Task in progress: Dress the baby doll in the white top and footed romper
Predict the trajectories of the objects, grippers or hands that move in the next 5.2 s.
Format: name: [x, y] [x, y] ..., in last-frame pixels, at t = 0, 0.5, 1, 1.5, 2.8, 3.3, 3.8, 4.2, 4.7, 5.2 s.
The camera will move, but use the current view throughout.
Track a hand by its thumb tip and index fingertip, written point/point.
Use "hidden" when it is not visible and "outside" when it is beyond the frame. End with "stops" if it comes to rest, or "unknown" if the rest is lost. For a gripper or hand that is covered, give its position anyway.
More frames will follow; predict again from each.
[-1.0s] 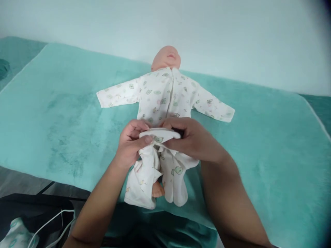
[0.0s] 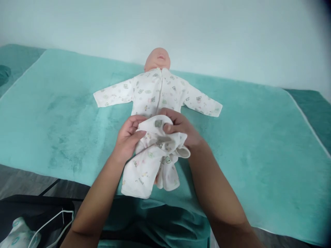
white patterned baby pants: [154, 152] [157, 150] [152, 155] [156, 157] [163, 198] [152, 183] [147, 171] [152, 177] [155, 178] [152, 174]
left hand: [147, 130]/[144, 120] [158, 137]/[150, 120] [144, 134]/[139, 126] [150, 135]/[147, 126] [148, 204]/[147, 187] [131, 174]/[131, 173] [130, 153]/[125, 148] [137, 171]/[128, 158] [149, 184]/[134, 165] [134, 159]/[125, 153]
right hand: [159, 127]/[161, 125] [158, 122]/[166, 122] [151, 146]/[154, 138] [152, 123]/[152, 126] [154, 166]/[151, 167] [151, 156]/[152, 158] [149, 153]/[148, 149] [149, 150]/[147, 147] [153, 152]/[148, 149] [154, 160]/[150, 153]

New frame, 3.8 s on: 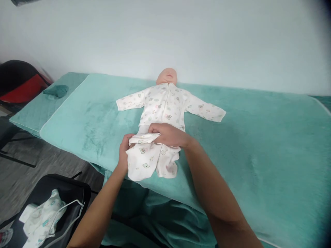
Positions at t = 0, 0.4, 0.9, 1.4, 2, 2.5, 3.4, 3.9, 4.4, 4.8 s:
white patterned baby pants: [150, 156] [153, 160] [155, 161] [153, 158] [155, 160] [149, 154] [155, 155] [154, 158] [154, 159] [153, 161]
left hand: [138, 143]/[135, 139] [142, 153]/[137, 146] [150, 164]/[141, 151] [141, 146]/[135, 142] [139, 147]/[138, 143] [142, 127]/[135, 127] [147, 154]/[151, 153] [144, 155]/[148, 152] [136, 155]/[142, 152] [140, 167]/[142, 154]
right hand: [152, 141]/[151, 139] [152, 139]/[151, 137] [154, 141]/[151, 138] [155, 145]/[153, 141] [152, 142]/[152, 139] [148, 141]/[156, 135] [152, 134]/[154, 131] [154, 146]/[146, 137] [157, 153]/[146, 140] [158, 156]/[146, 143]

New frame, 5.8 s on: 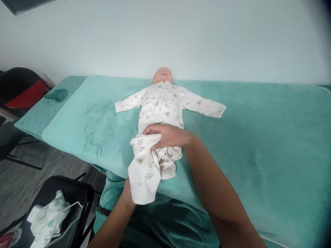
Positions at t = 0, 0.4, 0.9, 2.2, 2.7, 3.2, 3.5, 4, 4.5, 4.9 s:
white patterned baby pants: [150, 164] [152, 159] [150, 154] [146, 152] [148, 149] [149, 150] [150, 152] [153, 147] stops
white long-sleeved baby top: [162, 103] [162, 103] [162, 103] [162, 103] [162, 103] [162, 103] [162, 103] [160, 97] [159, 102] [155, 92]
left hand: [140, 167]/[146, 164] [145, 161]/[143, 150] [139, 143]/[135, 139] [139, 150]/[136, 147] [135, 136]/[133, 138] [136, 138]/[135, 143] [136, 136]/[133, 137] [149, 124]/[150, 114] [113, 109]/[114, 114] [135, 131]/[138, 130]
right hand: [151, 151]/[141, 138] [151, 142]/[144, 136] [150, 138]/[141, 130] [145, 134]/[140, 122] [148, 135]/[137, 127] [141, 144]/[135, 126] [145, 142]/[135, 132] [158, 119]/[161, 111] [219, 120]/[222, 123] [165, 139]/[165, 137]

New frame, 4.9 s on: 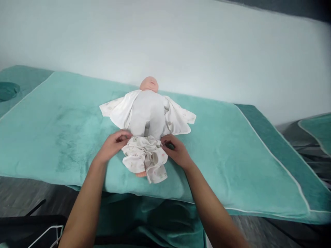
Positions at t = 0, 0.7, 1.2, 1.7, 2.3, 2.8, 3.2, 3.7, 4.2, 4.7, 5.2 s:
white patterned baby pants: [146, 155] [151, 139] [151, 138] [151, 135] [151, 138] stops
left hand: [131, 140]/[133, 138] [135, 113]/[134, 111] [139, 114]/[135, 115] [132, 107]/[128, 109] [139, 111]/[141, 114] [140, 110]/[143, 112] [138, 110]/[143, 110] [137, 111]/[141, 109] [138, 110]/[141, 111] [136, 111]/[136, 107] [135, 108]/[136, 108]
right hand: [161, 146]/[160, 144] [165, 111]/[171, 114] [163, 112]/[165, 112] [153, 99]/[156, 98] [163, 117]/[164, 116] [163, 121]/[165, 120] [165, 116]/[170, 120] [163, 117]/[164, 115] [162, 113]/[160, 111] [163, 115]/[165, 111] [163, 112]/[165, 111]

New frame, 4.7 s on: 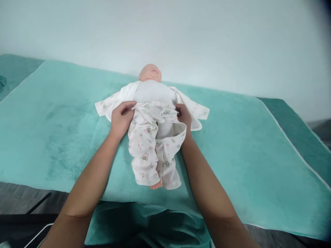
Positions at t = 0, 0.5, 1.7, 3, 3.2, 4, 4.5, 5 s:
white patterned baby pants: [156, 141] [156, 140] [152, 138] [151, 133] [151, 133] [153, 133] stops
left hand: [136, 110]/[136, 104] [135, 105]/[136, 105] [140, 93]/[140, 95] [133, 97]/[138, 92] [127, 102]/[132, 101] [133, 109]/[136, 105] [141, 118]/[142, 111] [140, 117]/[140, 108]
right hand: [170, 113]/[172, 108] [169, 109]/[172, 107] [165, 97]/[164, 99] [167, 96]/[164, 92] [169, 104]/[167, 99] [163, 112]/[164, 107] [166, 110]/[164, 107] [164, 109]/[164, 108]

